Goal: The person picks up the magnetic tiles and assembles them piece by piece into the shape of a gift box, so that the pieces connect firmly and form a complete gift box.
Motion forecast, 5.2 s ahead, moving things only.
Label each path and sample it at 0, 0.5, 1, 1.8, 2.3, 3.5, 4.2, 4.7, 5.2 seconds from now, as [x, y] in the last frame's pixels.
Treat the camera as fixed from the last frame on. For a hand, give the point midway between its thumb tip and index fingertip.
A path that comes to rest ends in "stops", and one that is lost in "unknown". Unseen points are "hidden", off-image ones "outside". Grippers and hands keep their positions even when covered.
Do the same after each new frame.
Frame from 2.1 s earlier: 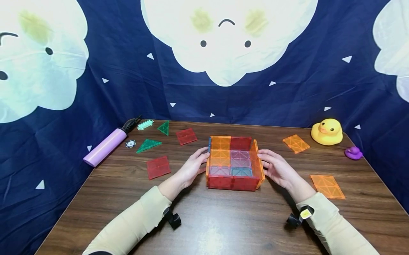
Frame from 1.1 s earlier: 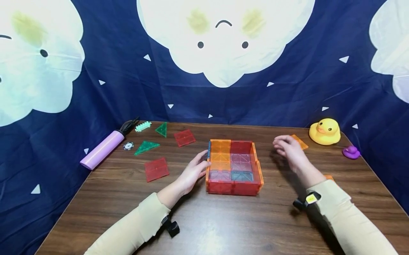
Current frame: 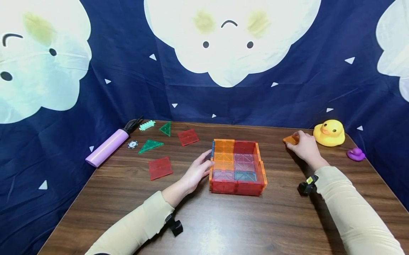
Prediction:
orange square tile: [292, 140] [255, 128] [223, 145] stops
orange square tile: [332, 184] [332, 184] [332, 184] [332, 184] [332, 184] [322, 183] [298, 159] [261, 147] [246, 149]
right hand: [286, 140] [247, 130] [214, 148] [213, 151] [244, 138] [317, 182] [291, 161] [254, 153] [239, 154]

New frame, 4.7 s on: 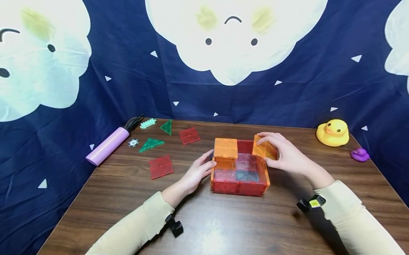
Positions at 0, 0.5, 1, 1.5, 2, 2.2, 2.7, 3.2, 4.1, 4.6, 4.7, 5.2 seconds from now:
orange square tile: [265, 147] [249, 149] stops
red square tile: [161, 167] [161, 167] [161, 167] [161, 167] [166, 166] [166, 167] [187, 162] [242, 170] [258, 171] stops
left hand: [210, 156] [210, 156] [210, 156] [199, 154] [164, 165] [162, 167] [185, 162] [241, 171] [258, 174] stops
right hand: [257, 153] [241, 154] [241, 151] [249, 145] stops

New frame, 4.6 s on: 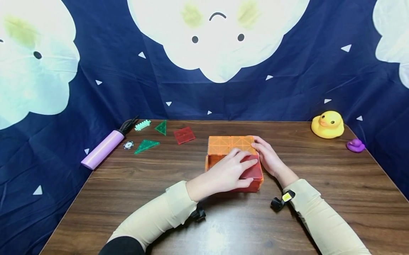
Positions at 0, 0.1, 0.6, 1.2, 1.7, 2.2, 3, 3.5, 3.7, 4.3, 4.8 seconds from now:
red square tile: [184, 135] [184, 135] [184, 135] [186, 135] [188, 134] [189, 134] [211, 154] [220, 166] stops
left hand: [251, 170] [251, 170] [251, 171] [200, 126] [183, 135] [183, 135] [209, 158] [217, 171] [218, 172] [220, 172] [215, 162]

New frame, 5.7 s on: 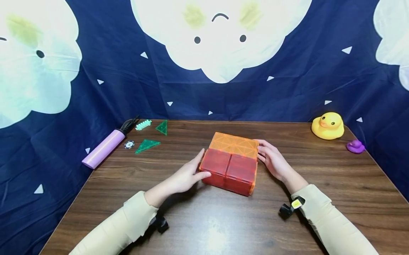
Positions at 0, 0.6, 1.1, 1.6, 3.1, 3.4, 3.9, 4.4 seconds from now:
magnetic tile box: [230, 164] [232, 164] [232, 164] [233, 163] [239, 165] stops
orange square tile: [224, 142] [235, 142] [236, 143] [237, 143] [247, 146] stops
orange square tile: [246, 147] [249, 162] [249, 163] [249, 163] [252, 167] stops
red square tile: [242, 169] [225, 169] stops
red square tile: [215, 161] [214, 149] [214, 149] [215, 147] [225, 144] stops
green triangle tile: [148, 145] [148, 145] [148, 145] [148, 145] [153, 144] [153, 144] [176, 142] [222, 147]
left hand: [201, 160] [199, 151] [193, 158] [201, 158] [143, 142] [144, 144] [168, 138] [212, 143]
right hand: [250, 145] [259, 165] [252, 147] [238, 136] [249, 142] stops

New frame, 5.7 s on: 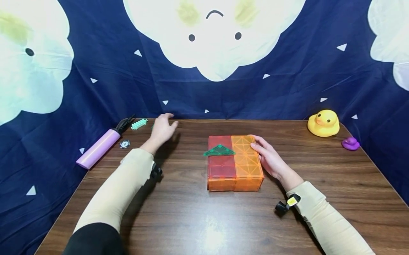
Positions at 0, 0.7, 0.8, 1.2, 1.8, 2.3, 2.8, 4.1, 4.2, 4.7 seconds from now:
green triangle tile: hidden [160, 124] [161, 124] [169, 116] [223, 124] [250, 144] [248, 150] [245, 151] stops
left hand: [169, 118] [153, 127] [153, 126] [158, 114] [214, 122] [243, 143] [243, 149] [241, 135] [233, 126] [196, 161]
right hand: [245, 140] [245, 140] [245, 140] [245, 140] [245, 140] [246, 141] [245, 140] [246, 139] [248, 138] [256, 161]

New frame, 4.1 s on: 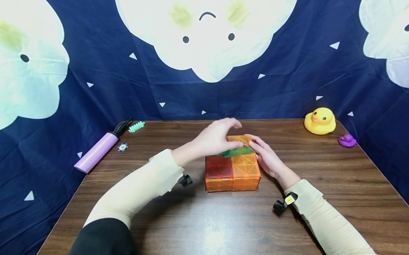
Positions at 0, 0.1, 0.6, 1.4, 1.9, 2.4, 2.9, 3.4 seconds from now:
red square tile: [217, 143] [217, 143] [217, 143] [211, 141] [206, 139] stops
green triangle tile: [223, 153] [223, 153] [223, 153] [209, 148] [203, 150] [203, 150] [203, 150] hidden
left hand: [236, 135] [228, 126] [192, 162] [196, 162] [187, 147] [231, 154] [239, 160] [239, 152]
right hand: [243, 139] [244, 138] [253, 160] [246, 164] [249, 159] [245, 140] [239, 137] [239, 138]

